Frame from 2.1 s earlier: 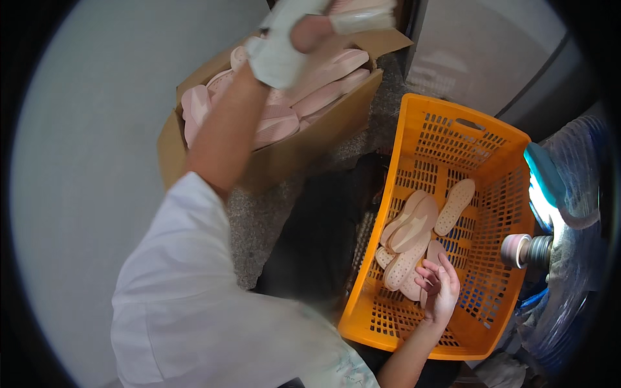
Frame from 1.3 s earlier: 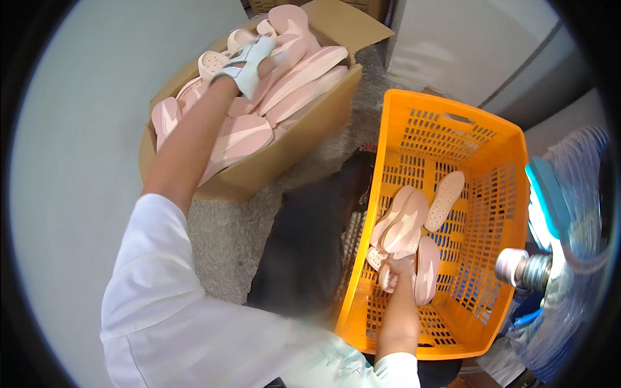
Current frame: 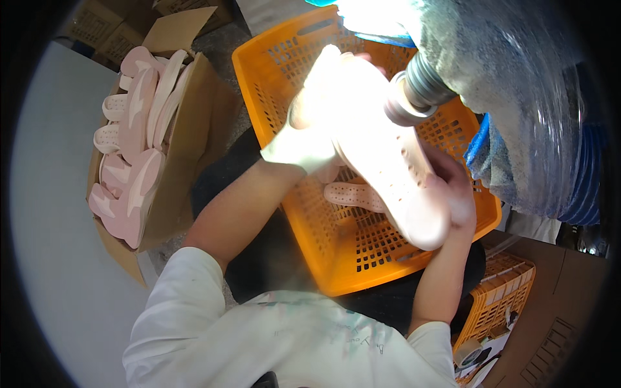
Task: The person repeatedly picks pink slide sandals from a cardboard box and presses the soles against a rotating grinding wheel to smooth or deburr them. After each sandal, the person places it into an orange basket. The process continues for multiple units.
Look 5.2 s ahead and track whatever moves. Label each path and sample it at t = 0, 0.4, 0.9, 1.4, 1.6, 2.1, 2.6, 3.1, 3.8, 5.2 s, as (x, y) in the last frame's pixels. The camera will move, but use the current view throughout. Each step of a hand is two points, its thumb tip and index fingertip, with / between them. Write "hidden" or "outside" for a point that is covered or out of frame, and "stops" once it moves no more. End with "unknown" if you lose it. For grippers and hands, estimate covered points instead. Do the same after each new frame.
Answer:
pink sandal sole: (388, 160) (421, 167) (418, 171) (436, 175) (432, 181) (439, 190) (430, 165) (407, 123) (402, 187) (333, 100)
left hand: (341, 58)/(378, 60) (352, 67)/(421, 85) (358, 73)/(428, 81) (359, 64)/(442, 101) (371, 70)/(442, 106) (366, 86)/(406, 79) (353, 99)/(379, 95) (383, 75)/(400, 47) (380, 97)/(406, 90) (340, 67)/(352, 66)
right hand: (429, 173)/(424, 145) (471, 153)/(476, 115) (449, 171)/(453, 143) (471, 175)/(478, 150) (462, 182)/(469, 160) (445, 171)/(453, 145) (448, 130)/(440, 104) (457, 102)/(452, 81) (388, 279)/(413, 237) (372, 172)/(383, 134)

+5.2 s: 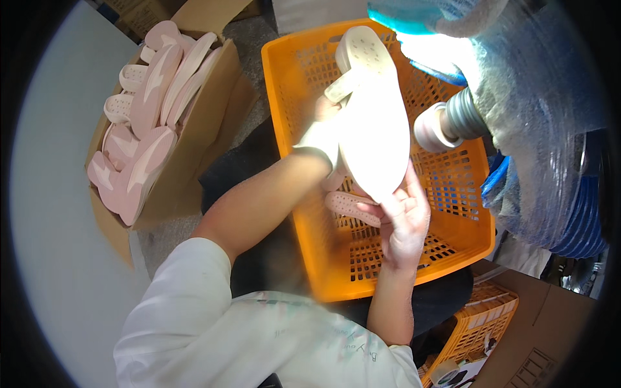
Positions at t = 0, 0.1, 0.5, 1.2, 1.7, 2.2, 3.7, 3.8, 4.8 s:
pink sandal sole: (374, 116) (358, 117) (153, 44) (170, 66) (163, 73) stops
pink sandal sole: (392, 194) (392, 194) (392, 194) (396, 189) (380, 217) (425, 183) (429, 204) (430, 205) (458, 195)
left hand: (371, 83)/(381, 84) (342, 79)/(363, 78) (162, 28)/(162, 3) (175, 61)/(170, 51) (384, 126)/(386, 142) (379, 84)/(407, 102) (398, 103)/(450, 129) (396, 105)/(449, 130) (410, 95)/(457, 107)
right hand: (387, 187)/(400, 153) (376, 197)/(384, 160) (397, 173)/(411, 162) (397, 199)/(412, 195) (395, 217)/(369, 207) (451, 234)/(455, 212) (451, 197)/(467, 165) (454, 197)/(470, 165) (457, 195)/(466, 170)

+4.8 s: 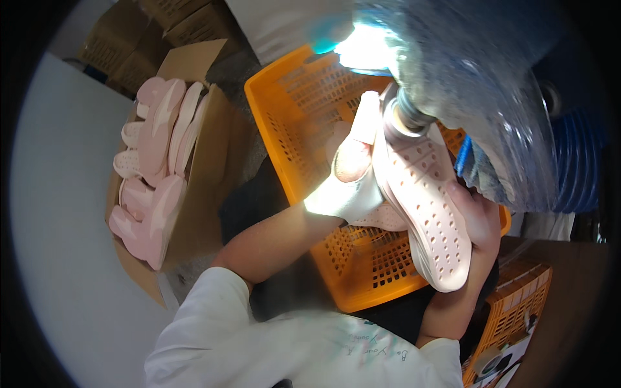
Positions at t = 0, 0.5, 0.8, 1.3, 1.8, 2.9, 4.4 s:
pink sandal sole: (423, 192) (426, 185) (391, 154) (420, 145) (405, 201) (339, 104) (136, 200)
left hand: (365, 105)/(417, 100) (359, 118)/(386, 108) (365, 103)/(381, 78) (378, 100)/(388, 72) (380, 114)/(398, 91) (339, 67)/(348, 72) (143, 201)/(130, 183)
right hand: (450, 185)/(455, 157) (432, 126)/(435, 101) (435, 99)/(434, 76) (484, 143)/(485, 126) (409, 292)/(440, 248) (401, 157)/(403, 136) (386, 188)/(393, 170)

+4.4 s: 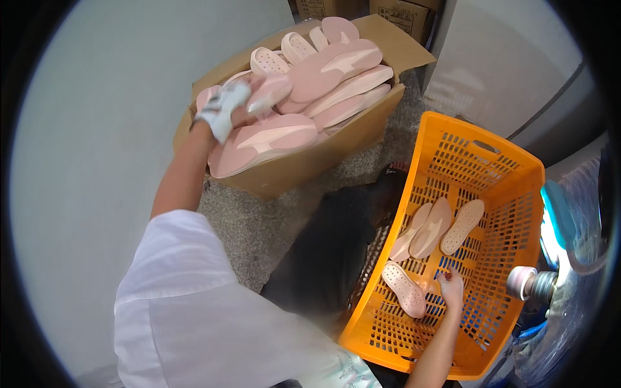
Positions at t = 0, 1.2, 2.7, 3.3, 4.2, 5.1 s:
pink sandal sole: (257, 99) (246, 117) stops
pink sandal sole: (404, 289) (449, 284) (476, 317) (477, 317) (473, 310) (499, 274)
left hand: (261, 105)/(264, 79) (480, 272)/(479, 271) (513, 250)/(527, 272) (516, 249)/(531, 272) (513, 257)/(527, 247) (522, 246)/(532, 245)
right hand: (436, 277)/(449, 268) (452, 307)/(471, 299) (508, 325)/(529, 302) (503, 332)/(526, 311) (508, 311)/(521, 294) (539, 288)/(544, 272)

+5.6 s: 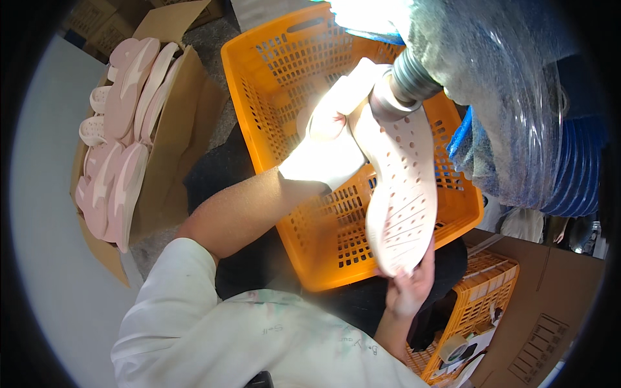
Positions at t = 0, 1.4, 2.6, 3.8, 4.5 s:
pink sandal sole: (400, 175) (344, 73) (79, 160) (75, 175) (75, 175)
pink sandal sole: hidden hidden (328, 128) (358, 142) (356, 125)
left hand: (359, 72)/(390, 76) (332, 46)/(333, 50) (84, 175)/(79, 171) (322, 70)/(337, 68) (284, 41)/(321, 34)
right hand: (399, 266)/(423, 232) (383, 136)/(390, 111) (328, 159)/(346, 151) (394, 199)/(404, 182) (414, 176)/(414, 156)

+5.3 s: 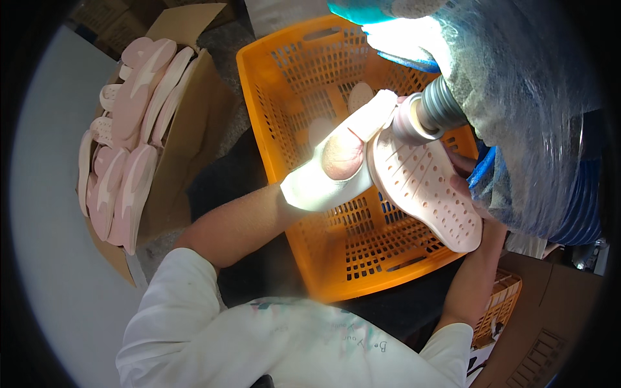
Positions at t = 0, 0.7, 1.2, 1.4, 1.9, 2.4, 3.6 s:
pink sandal sole: (423, 181) (432, 188) (425, 194) (428, 195) (407, 193) (397, 146) (402, 175)
left hand: (375, 96)/(413, 100) (391, 99)/(423, 101) (408, 112)/(431, 102) (403, 120)/(426, 104) (377, 103)/(404, 97) (369, 90)/(385, 74) (388, 94)/(406, 98)
right hand: (459, 169)/(469, 136) (471, 180)/(484, 148) (450, 201)/(463, 173) (456, 195)/(466, 166) (434, 150)/(434, 134) (442, 107)/(438, 90) (403, 263)/(420, 211)

